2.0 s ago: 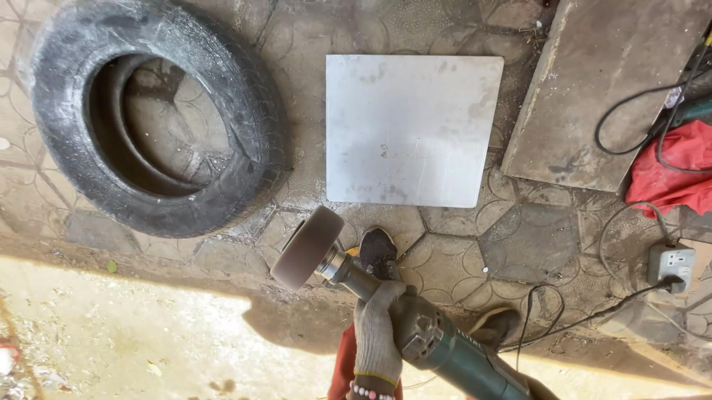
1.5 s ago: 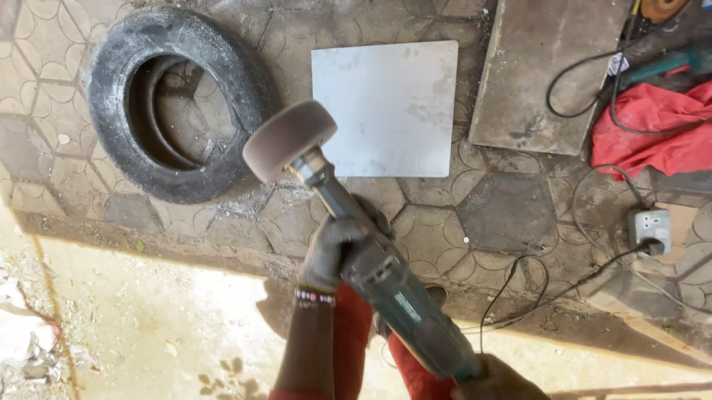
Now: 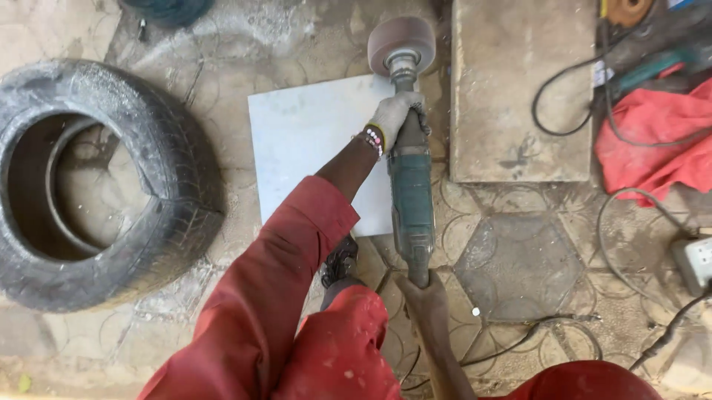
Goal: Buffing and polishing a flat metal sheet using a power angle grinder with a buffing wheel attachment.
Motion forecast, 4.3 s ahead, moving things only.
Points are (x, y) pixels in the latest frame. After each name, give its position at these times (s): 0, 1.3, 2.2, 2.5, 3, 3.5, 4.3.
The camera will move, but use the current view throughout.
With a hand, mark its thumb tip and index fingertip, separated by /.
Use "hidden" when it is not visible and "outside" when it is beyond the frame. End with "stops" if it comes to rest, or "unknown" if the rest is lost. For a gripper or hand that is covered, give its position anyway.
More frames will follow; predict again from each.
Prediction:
teal grinder with buffing wheel: (411, 161) (416, 160) (377, 170) (411, 165) (347, 171) (294, 181) (419, 175)
left hand: (422, 109)/(423, 114) (429, 111)/(428, 114) (381, 117)/(379, 122) (421, 112)/(422, 118) (341, 121)/(343, 125) (279, 133)/(278, 134) (433, 123)/(435, 125)
right hand: (396, 277)/(406, 280) (405, 284)/(412, 281) (383, 287)/(395, 283) (403, 289)/(412, 280) (373, 291)/(385, 282) (353, 291)/(367, 268) (396, 298)/(413, 294)

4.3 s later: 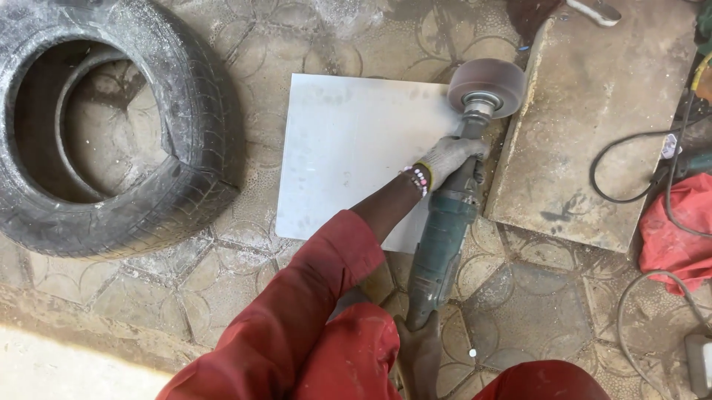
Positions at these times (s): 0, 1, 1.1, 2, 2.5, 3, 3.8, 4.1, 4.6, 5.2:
teal grinder with buffing wheel: (454, 202) (423, 190) (452, 195) (449, 191) (394, 183) (332, 170) (448, 193) (385, 185) (454, 194) (354, 173)
left hand: (486, 154)/(485, 156) (441, 135)/(438, 138) (476, 143)/(472, 146) (475, 140)/(471, 145) (404, 128)/(402, 130) (330, 118)/(328, 119) (477, 141)/(471, 144) (392, 129)/(388, 132) (480, 143)/(477, 147) (358, 118)/(355, 121)
right hand: (396, 318)/(413, 317) (397, 320)/(413, 308) (409, 325)/(423, 317) (410, 321)/(423, 311) (385, 310)/(398, 302) (364, 294)/(379, 287) (409, 321)/(424, 311) (381, 312)/(400, 302) (411, 324)/(425, 320) (369, 302)/(386, 278)

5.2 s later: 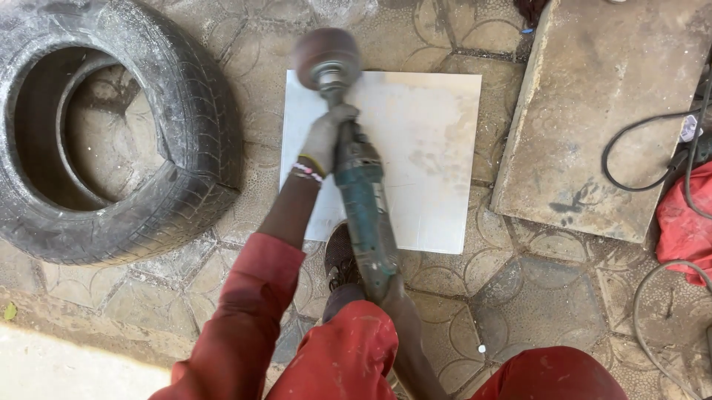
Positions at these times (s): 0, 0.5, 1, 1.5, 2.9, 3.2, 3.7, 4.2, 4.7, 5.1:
teal grinder with buffing wheel: (357, 169) (352, 170) (485, 201) (377, 263) (329, 284) (324, 289) (315, 297) (322, 303) (340, 295) (347, 293)
square metal sheet: (387, 159) (387, 159) (387, 159) (387, 159) (398, 158) (387, 164) (322, 158) (340, 137) (347, 144) (366, 153)
left hand: (358, 111)/(355, 115) (349, 112)/(344, 114) (520, 145)/(513, 147) (350, 175)/(345, 183) (288, 204)/(289, 213) (281, 211)/(281, 221) (275, 218)/(276, 227) (290, 225)/(288, 234) (310, 219)/(309, 225) (321, 216)/(318, 224)
right hand: (377, 299)/(393, 273) (376, 295)/(388, 287) (427, 328)/(445, 322) (523, 346)/(530, 322) (463, 165)/(484, 170) (446, 208)/(447, 204) (376, 214)/(385, 223) (427, 150)/(448, 163) (438, 161)/(449, 179) (451, 202)/(458, 213)

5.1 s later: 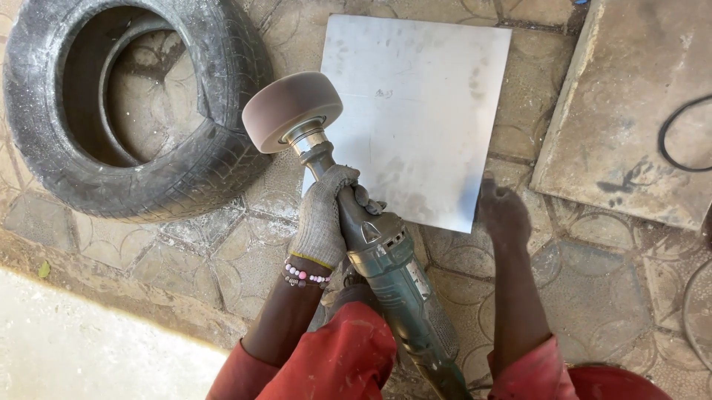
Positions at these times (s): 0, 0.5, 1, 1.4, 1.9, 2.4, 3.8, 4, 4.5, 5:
teal grinder with buffing wheel: (382, 250) (394, 207) (418, 193) (454, 159) (488, 130) (459, 126) (357, 175) (344, 169) (335, 153) (348, 153)
left hand: (360, 169)/(356, 178) (374, 129)/(369, 135) (432, 113)/(425, 117) (477, 82)/(472, 81) (517, 73)/(517, 80) (481, 67)/(477, 70) (343, 104)/(342, 115) (333, 107)/(329, 117) (329, 97)/(325, 105) (349, 95)/(340, 105)
right hand: (487, 177)/(492, 192) (480, 271)/(465, 265) (405, 350)/(426, 349) (421, 325)/(433, 325) (435, 279)/(447, 277) (413, 267)/(426, 264) (443, 55)/(437, 33) outside outside unknown

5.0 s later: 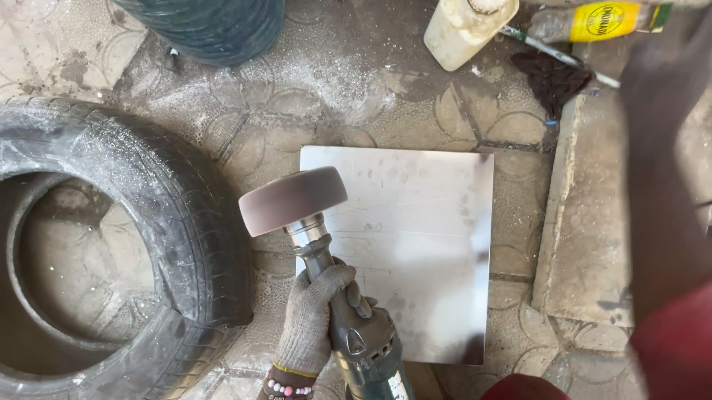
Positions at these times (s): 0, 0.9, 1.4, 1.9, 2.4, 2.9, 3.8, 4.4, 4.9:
teal grinder with buffing wheel: (368, 350) (472, 287) (459, 270) (329, 239) (390, 256) (328, 240) (427, 264) (358, 246) (489, 275)
left hand: (354, 270)/(345, 283) (500, 227)/(495, 231) (476, 211)/(469, 211) (319, 183)/(313, 186) (394, 199)/(391, 200) (321, 178)/(317, 180) (438, 202)/(434, 203) (354, 186)/(350, 188) (514, 213)/(506, 214)

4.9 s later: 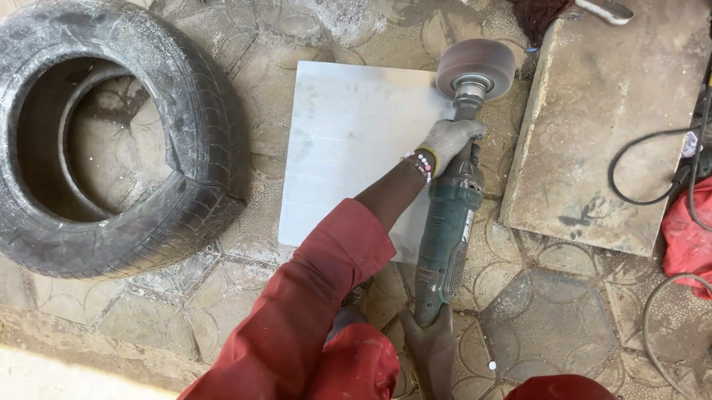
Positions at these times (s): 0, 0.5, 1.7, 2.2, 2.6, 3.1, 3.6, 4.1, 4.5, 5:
teal grinder with buffing wheel: (456, 191) (463, 192) (453, 179) (461, 185) (401, 166) (345, 236) (326, 296) (319, 315) (336, 314) (336, 310)
square metal sheet: (370, 158) (370, 158) (370, 158) (370, 158) (370, 158) (370, 158) (377, 174) (390, 174) (442, 169) (387, 169)
left hand: (483, 134)/(478, 138) (494, 137)/(488, 141) (483, 120)/(478, 128) (494, 128)/(491, 134) (412, 108)/(409, 113) (326, 156)/(324, 171) (297, 219)/(295, 231) (274, 253)/(275, 264) (295, 249)/(297, 258) (289, 241)/(299, 245)
right hand: (404, 309)/(422, 312) (401, 309)/(420, 308) (395, 295)/(412, 300) (396, 297)/(416, 301) (371, 293)/(395, 287) (466, 204)/(461, 214) (442, 154)/(458, 174) (456, 151)/(461, 163) (493, 170)/(478, 173) (377, 205)/(371, 214)

